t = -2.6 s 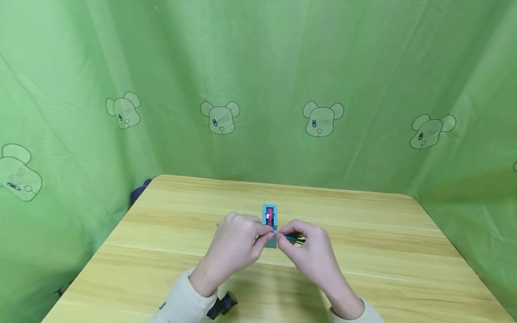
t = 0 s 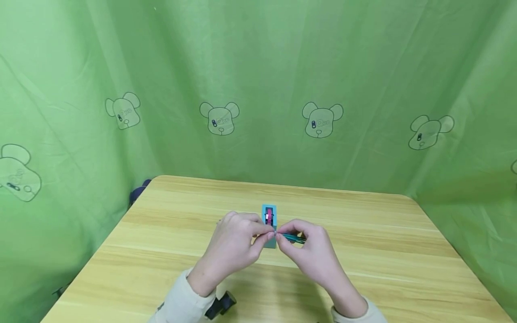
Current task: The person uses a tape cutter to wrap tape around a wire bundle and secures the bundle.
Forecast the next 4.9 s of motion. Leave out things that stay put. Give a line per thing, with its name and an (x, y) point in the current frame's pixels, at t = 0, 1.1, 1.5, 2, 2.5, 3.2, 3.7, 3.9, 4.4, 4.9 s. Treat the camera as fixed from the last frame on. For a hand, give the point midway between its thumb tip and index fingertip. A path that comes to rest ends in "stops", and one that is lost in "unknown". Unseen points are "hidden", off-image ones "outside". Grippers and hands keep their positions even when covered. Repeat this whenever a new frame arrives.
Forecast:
right hand: (288, 234) (287, 236) (287, 236) (288, 236) (290, 236) (294, 235) (297, 235) (299, 235) (300, 234) (301, 239)

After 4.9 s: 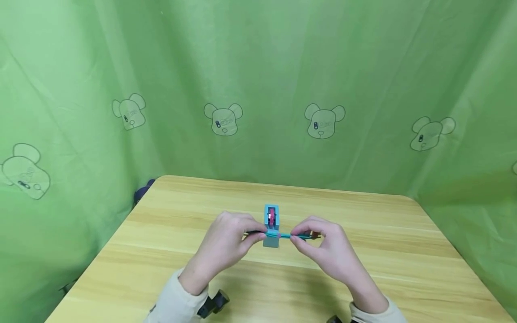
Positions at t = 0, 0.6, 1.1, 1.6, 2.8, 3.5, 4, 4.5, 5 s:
teal wire bundle: (275, 234) (274, 247) (271, 257) (269, 265) (266, 280) (265, 282) stops
left hand: (280, 234) (276, 243) (274, 253) (271, 262) (268, 278) stops
right hand: (303, 237) (300, 248) (296, 257) (293, 266) (290, 280) (290, 283) stops

